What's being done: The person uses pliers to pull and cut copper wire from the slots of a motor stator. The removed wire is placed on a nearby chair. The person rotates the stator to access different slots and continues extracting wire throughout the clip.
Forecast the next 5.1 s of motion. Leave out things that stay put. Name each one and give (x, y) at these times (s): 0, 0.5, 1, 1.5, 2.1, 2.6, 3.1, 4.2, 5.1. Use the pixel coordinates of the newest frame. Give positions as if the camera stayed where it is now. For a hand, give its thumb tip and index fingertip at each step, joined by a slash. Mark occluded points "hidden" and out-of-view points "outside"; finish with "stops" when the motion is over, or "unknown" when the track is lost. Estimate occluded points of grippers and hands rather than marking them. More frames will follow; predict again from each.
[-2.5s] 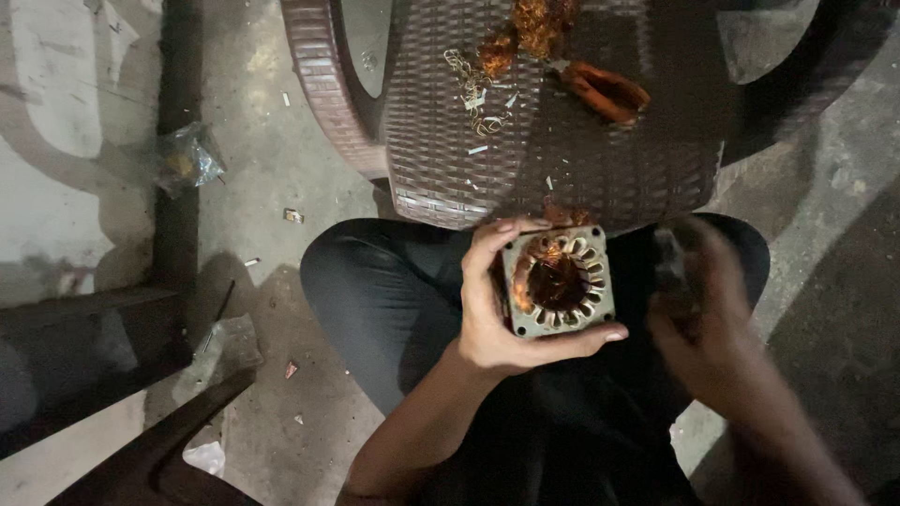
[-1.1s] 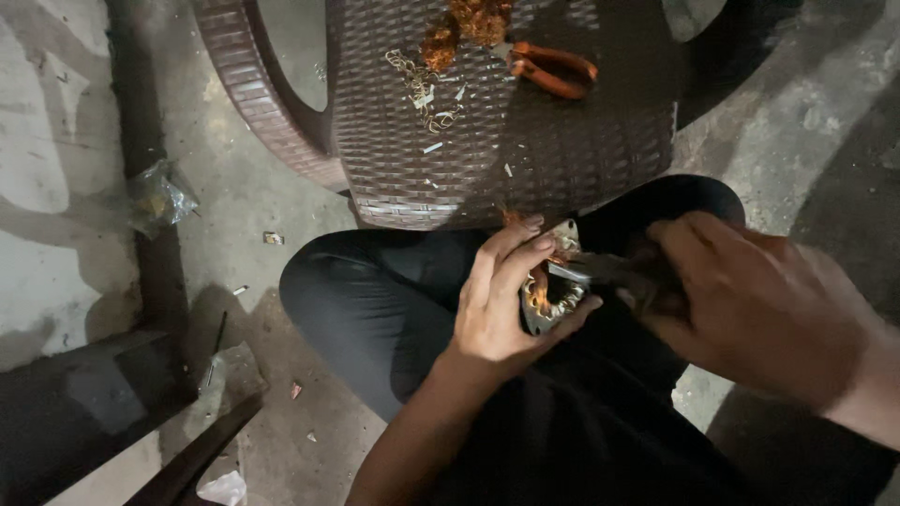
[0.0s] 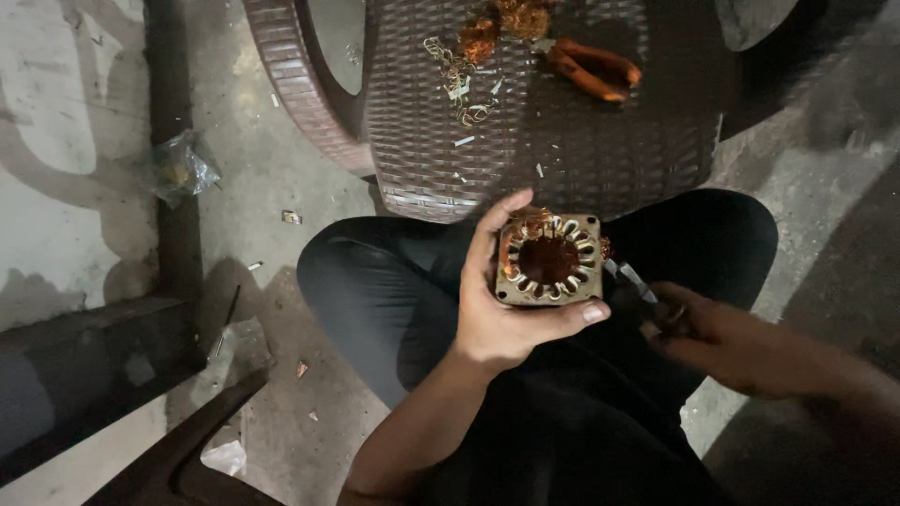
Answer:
square motor stator with copper windings: (548, 260) (577, 268) (583, 264) (586, 264) (572, 284) (553, 285) (553, 285) (565, 278) (582, 268)
steel pliers with dark handles: (650, 302) (646, 276) (631, 279) (632, 276) (636, 284) (633, 274) (633, 280) (637, 293) hidden
left hand: (593, 314)/(533, 198) (619, 288)/(560, 224) (615, 285)/(566, 228) (616, 284)/(575, 222) (559, 309)/(549, 204) (473, 246)/(552, 223) (491, 258)/(543, 218) (506, 283)/(539, 209) (590, 364)/(536, 235)
right hand: (653, 343)/(654, 295) (688, 307)/(698, 243) (631, 316)/(662, 241) (627, 311)/(664, 244) (622, 310)/(650, 274) (629, 300)/(663, 257) (646, 309)/(671, 251) (651, 338)/(645, 265) (575, 330)/(581, 273)

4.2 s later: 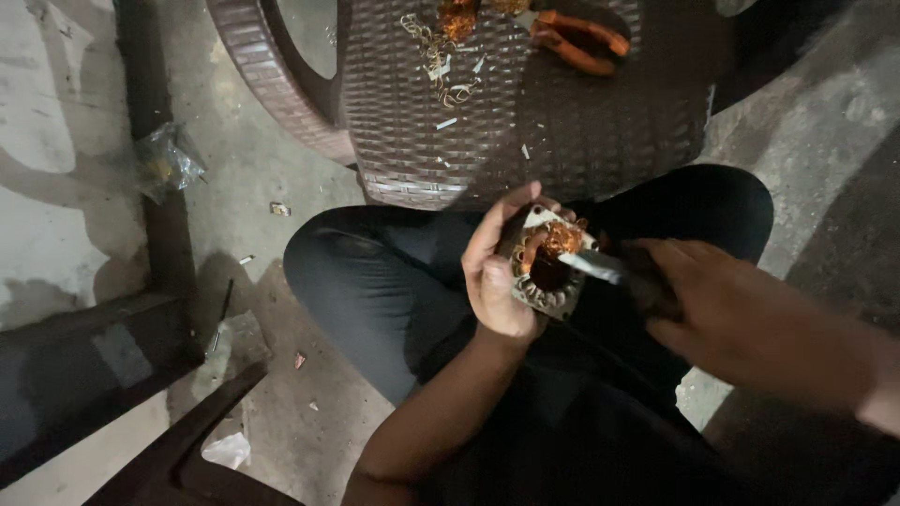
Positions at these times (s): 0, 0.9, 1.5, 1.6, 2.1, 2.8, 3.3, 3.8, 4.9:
square motor stator with copper windings: (548, 263) (564, 252) (568, 238) (565, 239) (571, 232) (565, 233) (546, 278) (534, 245) (525, 281)
steel pliers with dark handles: (626, 275) hidden hidden hidden hidden (546, 243) (547, 246) (547, 248) (529, 273)
left hand: (488, 271)/(521, 194) (574, 349)/(517, 220) (620, 301)/(502, 237) (621, 298)/(502, 237) (628, 275)/(542, 213) (616, 279)/(540, 184) (587, 347)/(539, 220) (581, 320)/(472, 172) (577, 356)/(510, 222)
right hand: (640, 320)/(633, 247) (565, 315)/(569, 257) (552, 271)/(579, 214) (552, 271)/(573, 214) (566, 272)/(575, 219) (547, 276)/(549, 249) (543, 295)/(542, 261) (524, 289)/(532, 250) (632, 244)/(519, 244)

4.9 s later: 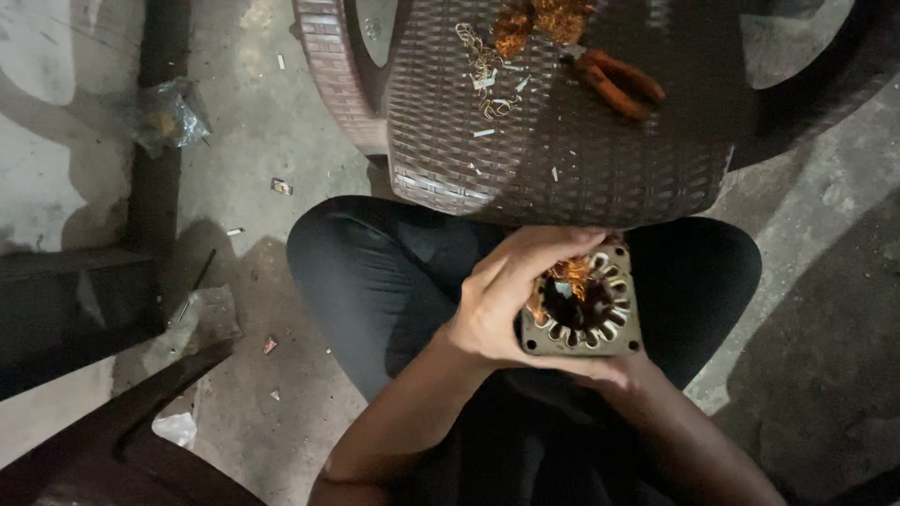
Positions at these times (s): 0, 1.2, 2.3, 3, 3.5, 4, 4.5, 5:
square motor stator with copper windings: (578, 299) (558, 331) (563, 272) (571, 286) (571, 281) (576, 290) (571, 315) (565, 334)
left hand: (615, 380)/(578, 239) (552, 424)/(584, 272) (634, 315)/(545, 236) (639, 323)/(556, 260) (640, 318)/(560, 259) (632, 345)/(578, 249) (593, 405)/(589, 254) (558, 431)/(598, 275)
right hand: (669, 282)/(562, 263) (565, 263)/(539, 263) (527, 278)/(548, 230) (535, 272)/(558, 227) (549, 273)/(563, 245) (562, 282)/(564, 264) (565, 292)/(566, 262) (586, 271)/(573, 256)

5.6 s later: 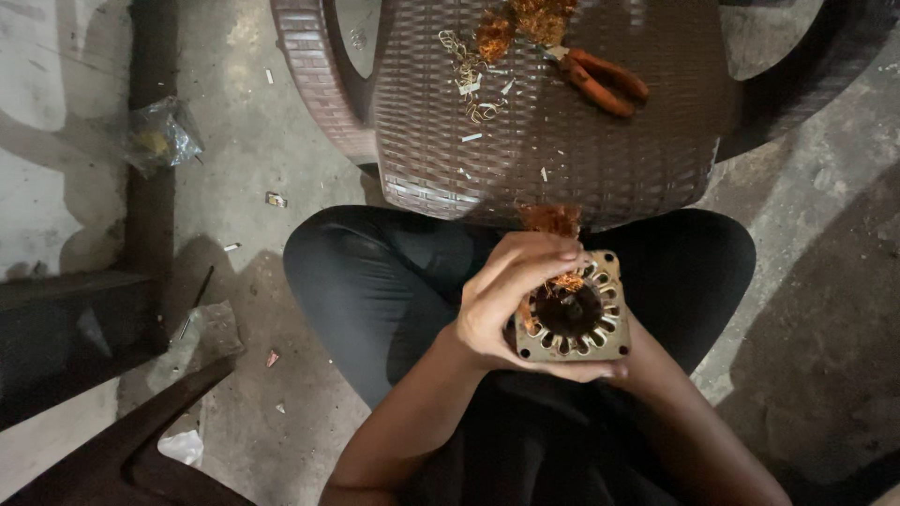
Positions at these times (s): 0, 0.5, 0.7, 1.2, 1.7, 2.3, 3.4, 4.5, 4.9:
square motor stator with copper windings: (570, 306) (565, 290) (578, 301) (587, 302) (584, 299) (586, 309) (565, 340) (568, 309) (575, 322)
steel pliers with dark handles: hidden (654, 275) (658, 275) (648, 284) (652, 278) (658, 277) (640, 301) hidden hidden
left hand: (611, 372)/(572, 260) (610, 323)/(566, 249) (608, 318)/(588, 268) (597, 293)/(605, 268) (621, 334)/(603, 264) (611, 372)/(604, 283) (568, 366)/(545, 324) (589, 391)/(530, 307) (589, 402)/(544, 318)
right hand: (538, 330)/(529, 288) (635, 307)/(663, 215) (681, 316)/(704, 213) (659, 311)/(685, 240) (679, 294)/(702, 234) (654, 296)/(724, 266) (644, 292)/(678, 250) (561, 383)/(536, 355) (574, 386)/(547, 374)

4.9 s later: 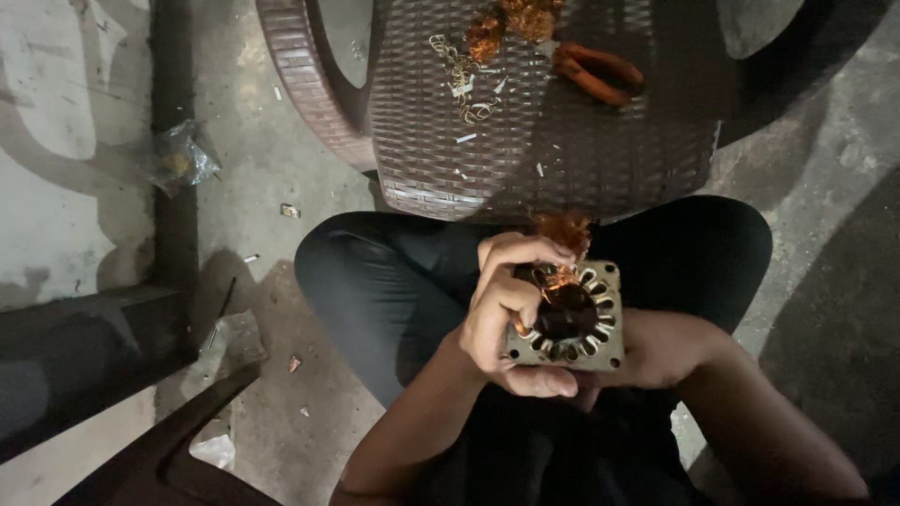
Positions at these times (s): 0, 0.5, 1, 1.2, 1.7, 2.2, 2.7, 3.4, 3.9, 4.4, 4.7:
square motor stator with copper windings: (564, 315) (566, 317) (560, 313) (566, 311) (574, 314) (578, 314) (580, 294) (574, 302) (574, 312) (560, 327) (561, 321)
left hand: (581, 395)/(534, 312) (586, 393)/(540, 318) (570, 369)/(548, 308) (582, 377)/(546, 310) (595, 387)/(556, 316) (597, 394)/(567, 324) (602, 362)/(566, 215) (599, 369)/(568, 249) (608, 377)/(574, 265) (589, 407)/(568, 275) (595, 400)/(565, 271)
right hand: (576, 379)/(550, 369) (589, 390)/(547, 372) (572, 363)/(548, 342) (576, 365)/(548, 353) (583, 368)/(544, 358) (588, 362)/(566, 367) (568, 368)/(541, 333) (602, 368)/(543, 349) (553, 342)/(543, 306) (556, 296)/(556, 279) (547, 326)/(539, 300)

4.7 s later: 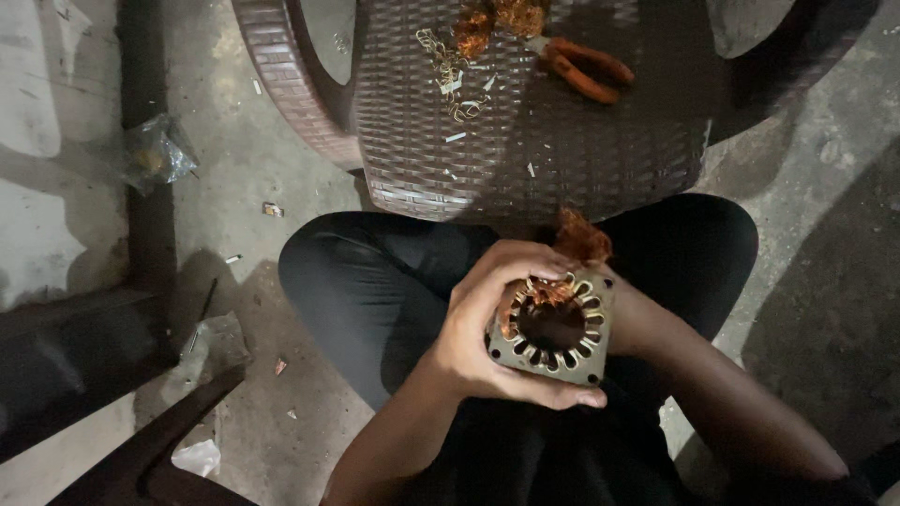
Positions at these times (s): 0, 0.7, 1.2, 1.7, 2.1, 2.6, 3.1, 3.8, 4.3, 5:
left hand: (587, 402)/(555, 273) (579, 404)/(557, 277) (581, 409)/(559, 273) (546, 420)/(555, 282) (562, 415)/(550, 280) (587, 387)/(550, 272) (579, 407)/(555, 276) (542, 421)/(557, 286) (578, 402)/(546, 268) (567, 404)/(549, 297)
right hand: (536, 325)/(528, 299) (574, 383)/(553, 394) (533, 344)/(523, 313) (544, 301)/(542, 284) (537, 307)/(537, 289) (565, 349)/(542, 339) (530, 354)/(514, 319) (555, 295)/(552, 274) (557, 355)/(535, 318) (563, 391)/(549, 395)

